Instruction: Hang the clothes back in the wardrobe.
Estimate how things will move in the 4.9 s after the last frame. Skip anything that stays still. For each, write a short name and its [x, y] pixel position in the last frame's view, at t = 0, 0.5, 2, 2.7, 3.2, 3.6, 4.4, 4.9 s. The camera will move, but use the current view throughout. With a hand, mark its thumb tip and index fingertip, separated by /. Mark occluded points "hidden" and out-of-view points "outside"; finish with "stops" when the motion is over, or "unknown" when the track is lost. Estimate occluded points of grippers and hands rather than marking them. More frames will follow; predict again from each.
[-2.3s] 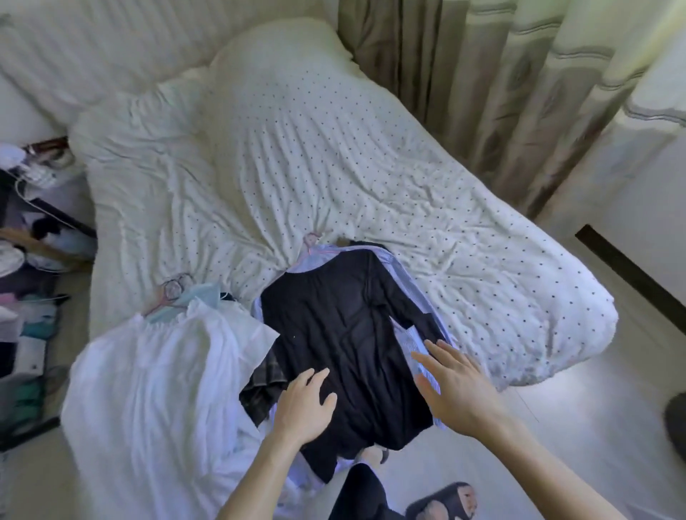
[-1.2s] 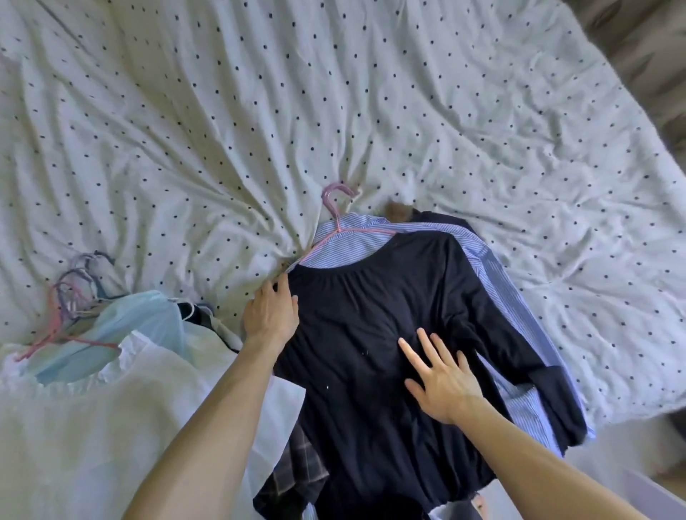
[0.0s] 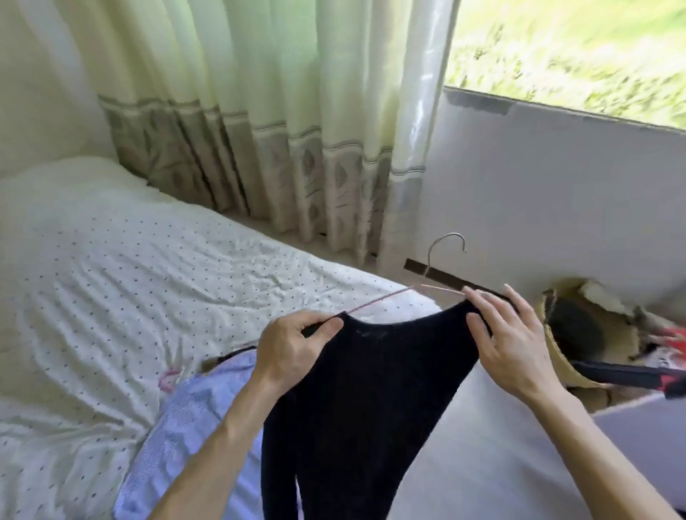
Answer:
plain black long-sleeved top on hanger: [359, 413] [666, 461] outside outside outside outside outside outside
left hand: [339, 321]/[342, 323] outside unknown
right hand: [475, 311]/[471, 287] outside unknown

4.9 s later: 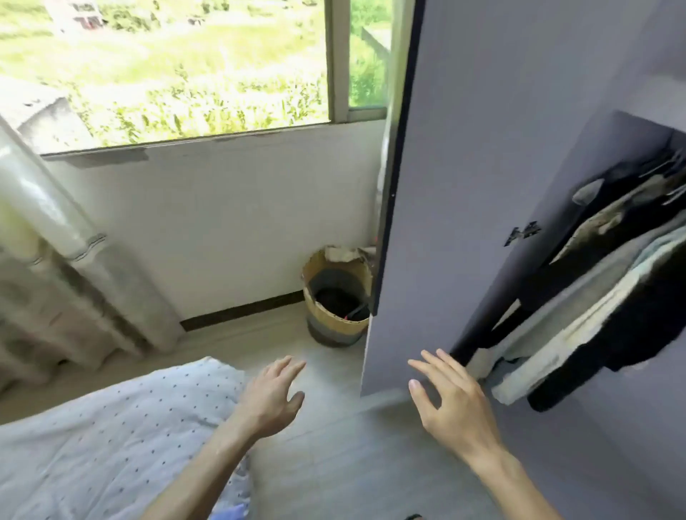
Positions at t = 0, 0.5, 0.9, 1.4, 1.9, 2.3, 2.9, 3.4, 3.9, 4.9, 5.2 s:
blue striped shirt on hanger: hidden outside outside outside outside outside outside outside outside [473, 405] [496, 405]
left hand: [302, 389]/[303, 355] outside outside outside outside outside outside outside [145, 438]/[116, 453] [430, 317]/[453, 308] [503, 322]/[533, 318]
right hand: [412, 381]/[407, 358] [198, 504]/[190, 478] outside outside outside outside outside outside [246, 359]/[250, 373] [576, 326]/[571, 321] outside

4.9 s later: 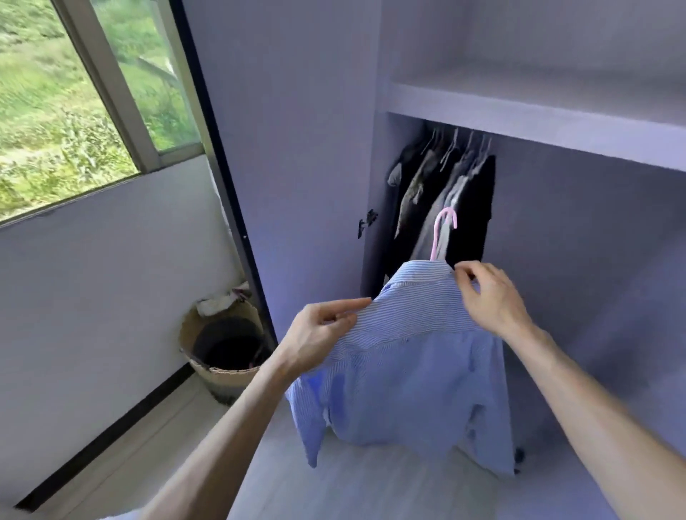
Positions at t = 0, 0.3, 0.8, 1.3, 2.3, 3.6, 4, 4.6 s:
blue striped shirt on hanger: [413, 370] [430, 361] [491, 303] [536, 241] [527, 236] [499, 206] stops
left hand: [355, 315]/[371, 299] [411, 293]/[430, 281] [486, 246]/[498, 234] [517, 202]/[529, 187] [498, 192]/[498, 184] [277, 436]/[265, 407] outside outside
right hand: [459, 274]/[455, 271] [544, 252]/[545, 241] [637, 150]/[656, 111] [642, 140]/[655, 106] [639, 143]/[651, 111] [372, 380]/[360, 361] outside outside

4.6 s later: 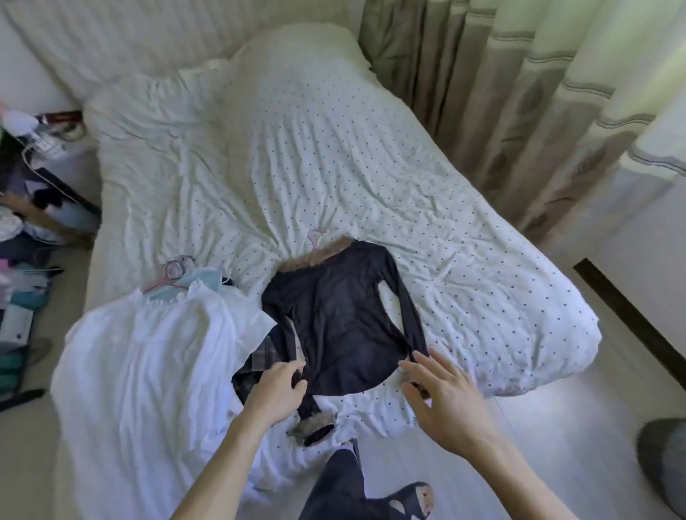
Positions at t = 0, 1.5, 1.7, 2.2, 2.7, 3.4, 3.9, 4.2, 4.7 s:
black fur-trimmed top on hanger: [338, 322] [325, 286] [320, 283] [397, 290] outside hidden hidden hidden hidden
left hand: [303, 378]/[304, 360] [292, 255]/[287, 252] [301, 253]/[297, 244] [405, 247]/[412, 238] outside unknown
right hand: [406, 381]/[398, 356] [348, 307]/[356, 299] [357, 285]/[368, 277] [536, 288]/[558, 265] outside unknown

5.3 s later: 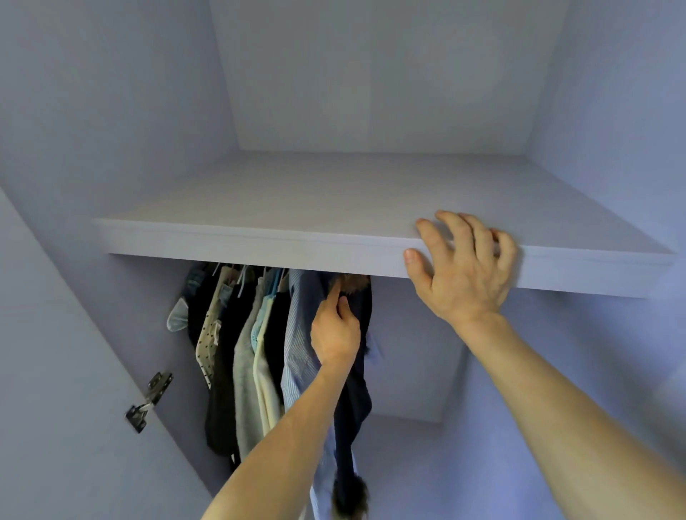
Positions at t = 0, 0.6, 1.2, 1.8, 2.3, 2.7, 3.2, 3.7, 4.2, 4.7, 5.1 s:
black fur-trimmed top on hanger: [354, 386] [340, 375] [329, 382] stops
left hand: [341, 299]/[338, 280] [306, 319]/[306, 300] [313, 371]/[304, 339] outside unknown
right hand: [419, 242]/[430, 220] [418, 242]/[430, 226] [424, 245]/[432, 223] [257, 491]/[252, 434] unknown

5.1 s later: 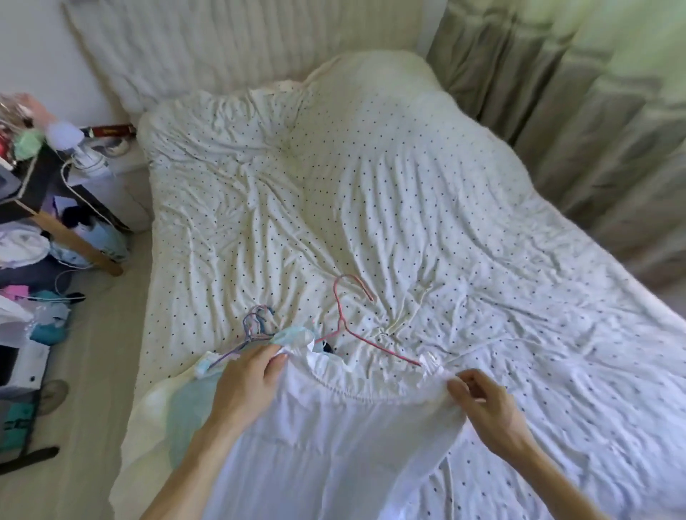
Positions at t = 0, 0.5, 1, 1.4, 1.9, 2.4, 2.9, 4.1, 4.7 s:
white ruffle-neck blouse on hanger: [327, 456] outside outside outside hidden hidden hidden hidden hidden
left hand: [280, 352]/[280, 357] outside unknown
right hand: [451, 381]/[448, 383] outside unknown

